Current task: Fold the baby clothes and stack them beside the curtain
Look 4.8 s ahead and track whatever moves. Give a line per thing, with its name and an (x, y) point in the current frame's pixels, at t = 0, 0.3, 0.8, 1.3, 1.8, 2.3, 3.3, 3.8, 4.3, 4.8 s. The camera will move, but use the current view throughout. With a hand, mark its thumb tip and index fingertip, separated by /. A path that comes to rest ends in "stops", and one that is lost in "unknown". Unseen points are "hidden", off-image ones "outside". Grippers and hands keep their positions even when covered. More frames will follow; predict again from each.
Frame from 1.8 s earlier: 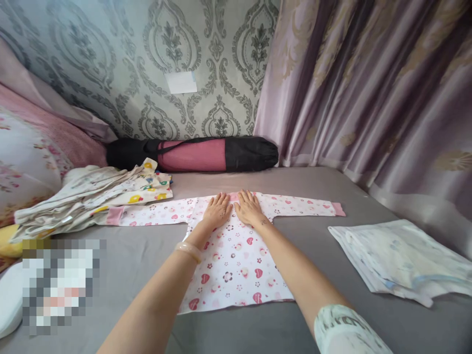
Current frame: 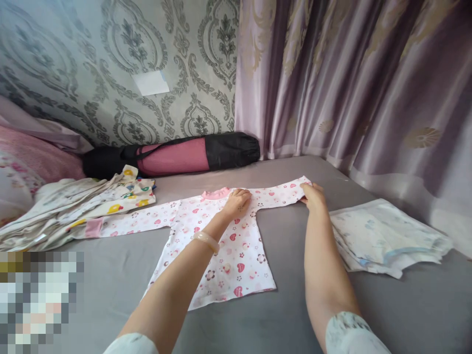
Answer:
left hand: (249, 200)/(254, 197) (253, 204)/(254, 196) (264, 208)/(255, 192) (255, 202)/(248, 190) (198, 199)/(200, 201) unknown
right hand: (298, 187)/(300, 183) (302, 178)/(305, 175) (291, 167)/(294, 165) (268, 167)/(270, 165) (219, 197)/(222, 188) (209, 205)/(206, 204) (234, 200)/(241, 189) (229, 200)/(236, 189) (209, 210)/(210, 198) (230, 202)/(237, 191)

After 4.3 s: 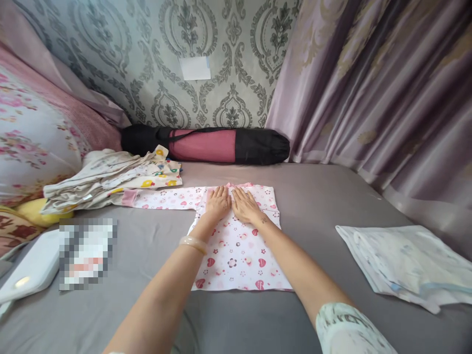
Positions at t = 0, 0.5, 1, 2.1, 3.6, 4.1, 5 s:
left hand: (228, 197)/(227, 189) (227, 198)/(218, 188) (224, 200)/(216, 189) (186, 195)/(186, 193) (130, 172)/(128, 171) (182, 155)/(182, 162) (208, 193)/(210, 184)
right hand: (234, 203)/(234, 191) (254, 199)/(262, 189) (255, 196)/(262, 187) (208, 203)/(213, 192) (191, 200)/(200, 191) (222, 184)/(216, 185) (255, 197)/(258, 191)

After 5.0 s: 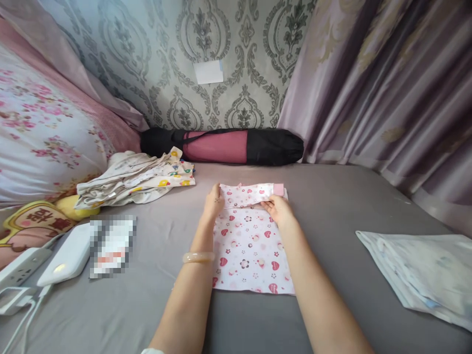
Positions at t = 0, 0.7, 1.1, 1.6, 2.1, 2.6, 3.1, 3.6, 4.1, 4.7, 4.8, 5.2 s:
left hand: (220, 193)/(221, 184) (225, 194)/(229, 183) (244, 200)/(246, 192) (240, 196)/(232, 188) (234, 198)/(229, 188) (248, 196)/(248, 187) (245, 194)/(241, 185) (240, 196)/(235, 187) unknown
right hand: (267, 197)/(270, 192) (278, 194)/(278, 185) (248, 205)/(246, 194) (262, 200)/(269, 191) (271, 201)/(278, 193) (252, 195)/(251, 186) (259, 194)/(258, 183) (264, 196)/(264, 186) (292, 239)/(293, 219) (313, 247)/(301, 235) (308, 249)/(299, 239) (295, 277)/(285, 265)

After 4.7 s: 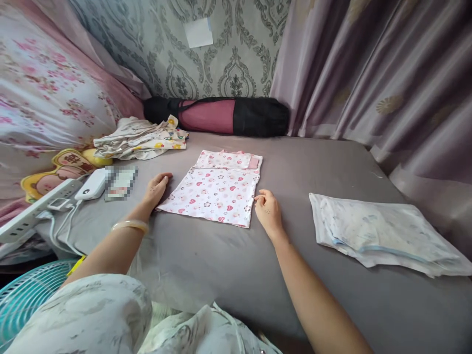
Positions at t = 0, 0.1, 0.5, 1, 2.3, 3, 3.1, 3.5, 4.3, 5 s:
white baby shirt with pink hearts: (220, 189) (220, 189) (220, 189) (220, 189) (204, 196) (221, 181) (223, 180) (225, 180) (217, 178) (214, 179)
left hand: (169, 178)/(173, 175) (169, 178)/(173, 175) (172, 180)/(176, 179) (172, 201)/(176, 191) (136, 211)/(147, 207) (184, 160)/(184, 164) (186, 158)/(187, 161) (193, 158)/(194, 160) (181, 185)/(179, 188) (185, 171)/(187, 168)
right hand: (263, 198)/(260, 190) (258, 198)/(257, 193) (238, 212)/(237, 207) (245, 221)/(243, 225) (243, 228)/(240, 225) (256, 169)/(258, 171) (256, 167)/(259, 169) (257, 166)/(262, 170) (250, 193)/(255, 201) (249, 179)/(252, 181)

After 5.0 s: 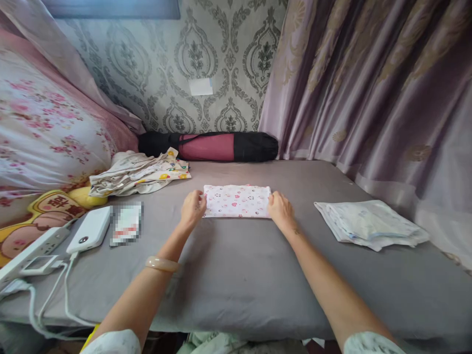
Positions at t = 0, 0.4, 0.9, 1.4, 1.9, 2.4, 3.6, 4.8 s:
left hand: (207, 198)/(206, 195) (236, 196)/(235, 188) (235, 198)/(234, 189) (234, 198)/(231, 189) (225, 196)/(219, 188) (220, 196)/(213, 188) (216, 191)/(217, 186) (188, 185)/(194, 181)
right hand: (269, 197)/(269, 199) (238, 199)/(235, 189) (238, 199)/(235, 190) (245, 197)/(244, 188) (256, 195)/(258, 187) (258, 195)/(262, 187) (223, 194)/(227, 186) (199, 197)/(203, 188)

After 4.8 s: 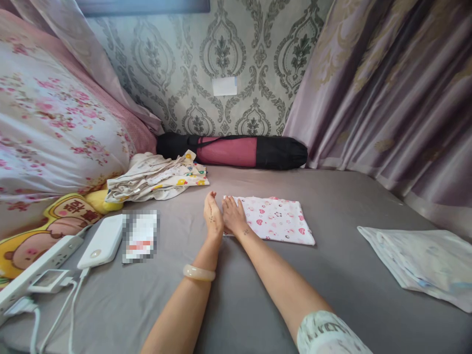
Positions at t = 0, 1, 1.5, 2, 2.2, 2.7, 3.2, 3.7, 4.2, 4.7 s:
white baby shirt with pink hearts: (264, 218) (264, 218) (264, 218) (264, 218) (264, 218) (264, 218) (264, 218) (265, 219) (273, 219) (278, 188)
left hand: (209, 197)/(214, 191) (243, 216)/(245, 207) (255, 218)/(252, 208) (251, 210)/(249, 201) (252, 211)/(250, 202) (265, 212)/(264, 202) (240, 202)/(241, 201) (237, 203)/(241, 201) (240, 204)/(244, 202) (239, 182)/(242, 180)
right hand: (219, 211)/(222, 200) (250, 215)/(251, 202) (276, 215)/(280, 204) (286, 213)/(290, 203) (285, 213)/(289, 203) (271, 210)/(271, 199) (287, 203)/(284, 202) (286, 202)/(284, 202) (300, 208)/(295, 208) (326, 199)/(310, 193)

